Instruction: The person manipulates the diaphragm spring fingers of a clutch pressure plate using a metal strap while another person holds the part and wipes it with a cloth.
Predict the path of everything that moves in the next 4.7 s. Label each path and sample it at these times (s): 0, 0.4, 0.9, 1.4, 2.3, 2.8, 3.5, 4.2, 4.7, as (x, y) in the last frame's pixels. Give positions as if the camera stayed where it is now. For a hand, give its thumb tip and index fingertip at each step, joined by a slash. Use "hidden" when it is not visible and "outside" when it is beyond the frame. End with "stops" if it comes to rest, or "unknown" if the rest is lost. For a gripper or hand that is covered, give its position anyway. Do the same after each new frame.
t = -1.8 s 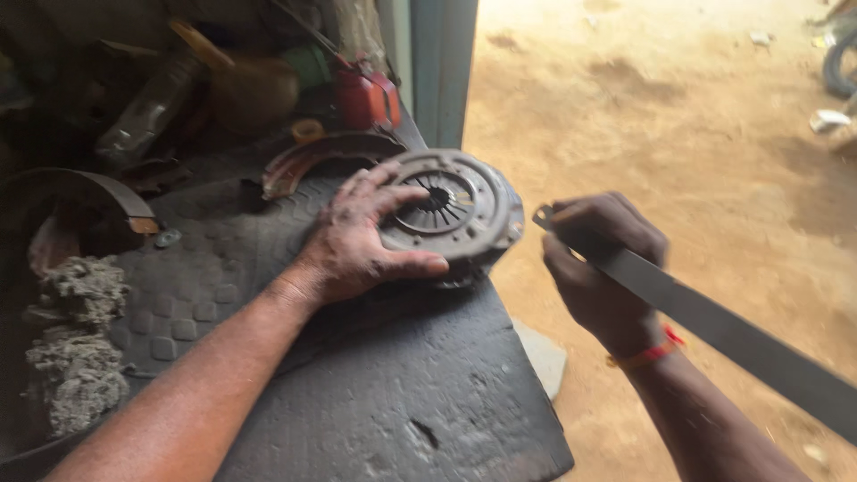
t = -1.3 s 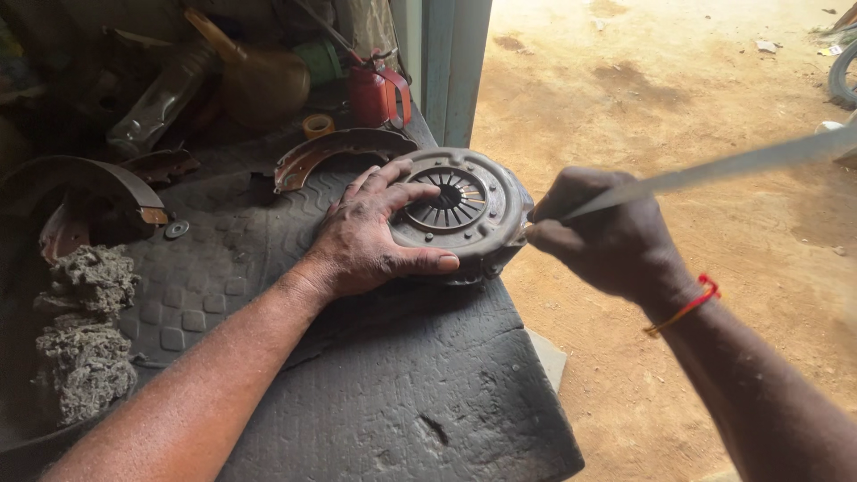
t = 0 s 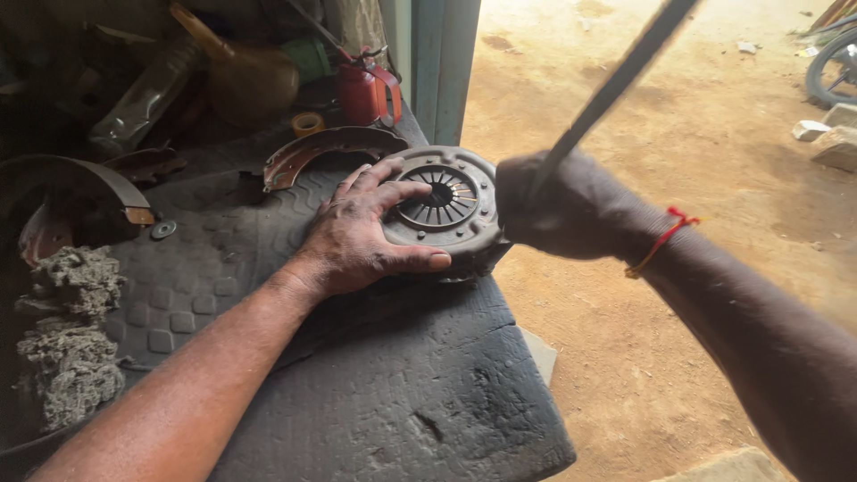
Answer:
round metal clutch pressure plate: (442, 208) (441, 207) (441, 208) (444, 208) (422, 294) (425, 299) (415, 308) (418, 303) (416, 300)
long flat metal strap: (603, 100) (693, 235) (654, 249) (545, 122) (515, 226) (660, 113) (582, 297) (619, 276) (586, 259)
left hand: (444, 271)/(424, 190) (441, 271)/(422, 190) (440, 273)/(422, 192) (390, 184)/(363, 151) (348, 166)/(358, 156) (364, 170)/(367, 159) (363, 165)/(365, 161) (402, 209)/(406, 202) (401, 206)/(402, 199)
right hand: (494, 217)/(508, 214) (557, 234)/(556, 225) (583, 231)/(585, 225) (522, 176)/(511, 206) (524, 279)/(512, 287) (569, 165)/(547, 164) (479, 260)/(477, 239) (489, 251)/(480, 237) (456, 246)/(449, 239)

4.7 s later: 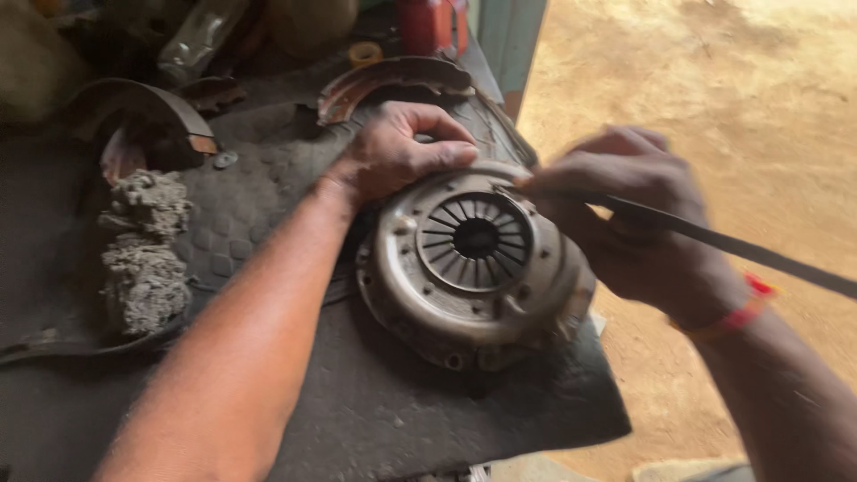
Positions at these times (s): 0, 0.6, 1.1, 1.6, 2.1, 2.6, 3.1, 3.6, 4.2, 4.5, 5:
round metal clutch pressure plate: (475, 257) (480, 259) (476, 245) (477, 253) (474, 245) (473, 242) (477, 240) (478, 239) (477, 238) (477, 236) (468, 238)
long flat metal strap: (703, 236) (696, 217) (751, 274) (829, 276) (813, 226) (761, 266) (771, 163) (767, 149) (733, 190) (764, 233) (775, 222)
left hand: (471, 152)/(471, 145) (474, 156)/(472, 149) (470, 152)/(466, 144) (495, 199)/(486, 153) (474, 180)/(473, 145) (446, 148)/(446, 125) (447, 150)/(444, 124) (445, 149)/(445, 127) (448, 144)/(448, 122) (447, 141)/(446, 123) (441, 139)/(443, 124)
right hand: (536, 204)/(531, 195) (545, 198)/(539, 187) (564, 212)/(552, 202) (601, 225)/(599, 203) (579, 169)/(576, 156) (557, 191)/(555, 183) (548, 181)/(535, 168) (551, 175)/(537, 164) (521, 174)/(507, 161) (553, 178)/(534, 175) (534, 180)/(522, 165)

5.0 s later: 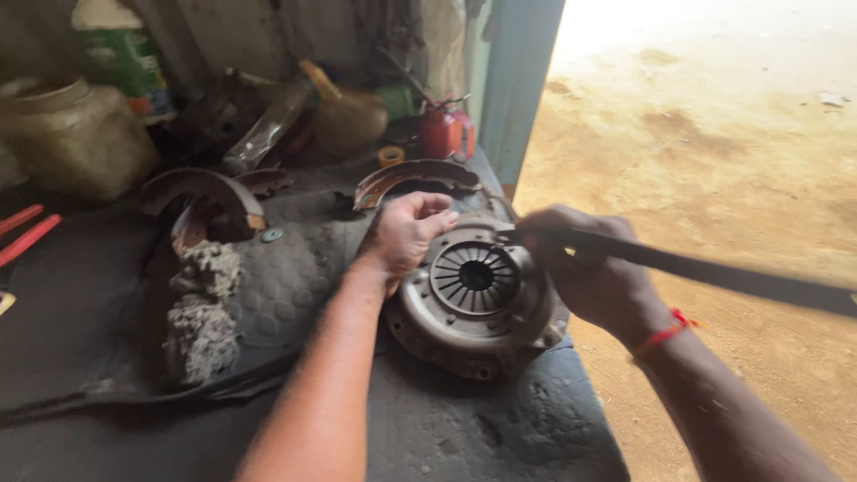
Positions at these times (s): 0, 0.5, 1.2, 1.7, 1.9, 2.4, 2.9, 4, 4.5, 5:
long flat metal strap: (683, 266) (680, 306) (677, 257) (670, 240) (671, 239) (662, 203) (663, 221) (630, 223) (627, 228) (631, 230)
right hand: (526, 241)/(518, 231) (520, 238)/(511, 235) (543, 244)/(538, 230) (518, 233)/(513, 222) (531, 235)/(523, 227) (514, 222)/(508, 214) (530, 224)/(523, 219) stops

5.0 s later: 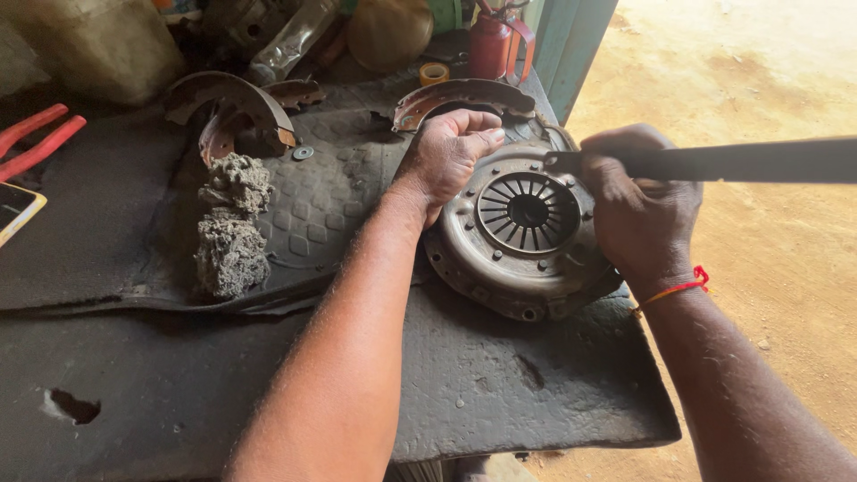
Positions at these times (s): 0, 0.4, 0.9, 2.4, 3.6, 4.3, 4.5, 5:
long flat metal strap: (723, 163) (712, 171) (732, 178) (697, 143) outside (550, 3) stops
left hand: (500, 134)/(503, 129) (500, 134)/(501, 127) (500, 132)/(502, 124) (494, 128)/(499, 129) (488, 112)/(498, 128) (476, 111)/(492, 123) stops
right hand: (597, 158)/(587, 152) (589, 162)/(579, 155) (593, 162)/(580, 157) (550, 151)/(542, 139) (491, 87)/(525, 107) (468, 96)/(505, 123) (473, 96)/(508, 118) (477, 108)/(515, 118)

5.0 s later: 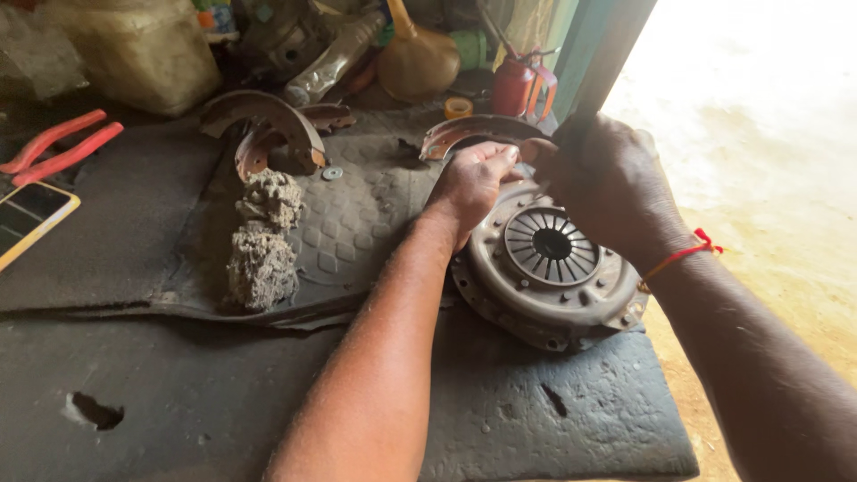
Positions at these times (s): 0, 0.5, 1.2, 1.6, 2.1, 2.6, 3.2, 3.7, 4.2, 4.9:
long flat metal strap: (605, 64) (581, 68) (635, 66) (644, 83) (669, 98) (713, 158) (726, 176) (744, 261) (769, 203) (778, 253)
right hand: (526, 148)/(559, 160) (518, 148)/(550, 153) (542, 130)/(555, 157) (547, 147)/(554, 168) (573, 145)/(575, 167) (563, 213)/(561, 225) (552, 237)/(559, 239) (552, 272)/(550, 265) (558, 241)/(571, 240) (549, 263)/(565, 256)

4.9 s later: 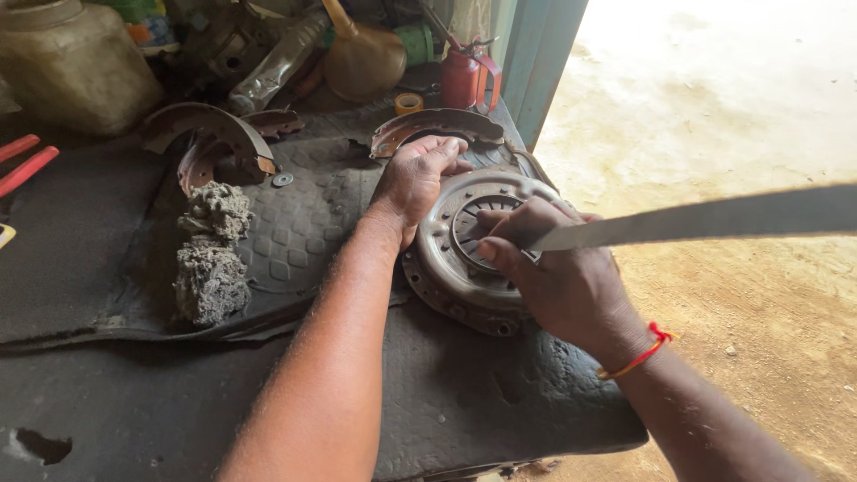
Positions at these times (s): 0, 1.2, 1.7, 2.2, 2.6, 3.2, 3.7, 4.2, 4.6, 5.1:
round metal clutch pressure plate: (498, 248) (498, 249) (493, 248) (486, 245) (490, 247) (495, 257) (495, 251) (512, 252) (520, 251) (487, 222)
long flat metal strap: (690, 221) (697, 245) (701, 232) (718, 262) (725, 209) (723, 278) (670, 241) (734, 281) (580, 357) (730, 240)
left hand: (450, 141)/(468, 149) (454, 143)/(469, 152) (449, 145)/(466, 151) (444, 145)/(459, 149) (446, 145)/(461, 149) (422, 122)/(432, 138) (466, 148)/(464, 163) (399, 98)/(421, 113) (420, 111)/(445, 135) (434, 120)/(444, 140)
right hand: (487, 251)/(502, 242) (516, 268)/(525, 257) (499, 264)/(503, 242) (525, 284)/(511, 261) (591, 162)/(589, 156) (571, 209)/(574, 207) (567, 186)/(569, 186) (625, 203)/(621, 206) (514, 267)/(521, 248) (574, 175)/(565, 173)

